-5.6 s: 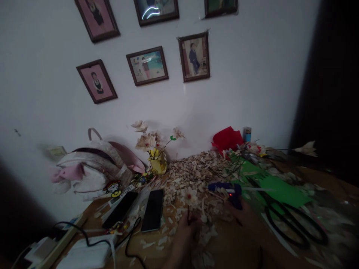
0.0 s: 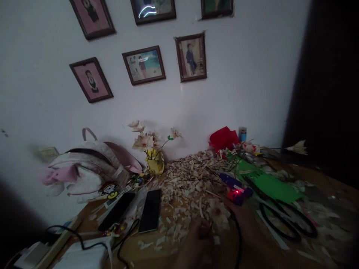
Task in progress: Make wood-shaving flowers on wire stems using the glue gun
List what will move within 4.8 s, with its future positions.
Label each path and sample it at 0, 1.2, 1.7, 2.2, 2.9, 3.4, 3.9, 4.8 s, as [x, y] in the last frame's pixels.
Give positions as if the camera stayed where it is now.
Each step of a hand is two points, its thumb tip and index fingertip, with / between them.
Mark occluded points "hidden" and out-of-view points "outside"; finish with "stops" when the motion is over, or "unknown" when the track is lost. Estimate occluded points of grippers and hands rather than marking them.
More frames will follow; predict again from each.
blue hot glue gun: [237, 188] hidden [236, 190] [235, 190] [235, 191] [236, 193] [241, 194] [240, 193]
wood-shaving flower on wire stem: [218, 214] [217, 215] [215, 217] [213, 216] [214, 219] stops
left hand: [212, 248]/[208, 232] [204, 226]/[207, 227] [206, 229]/[209, 225] [206, 230]/[204, 225] [208, 227]/[201, 221] [207, 225]/[200, 222] [205, 225]/[203, 218] [207, 227]/[201, 221]

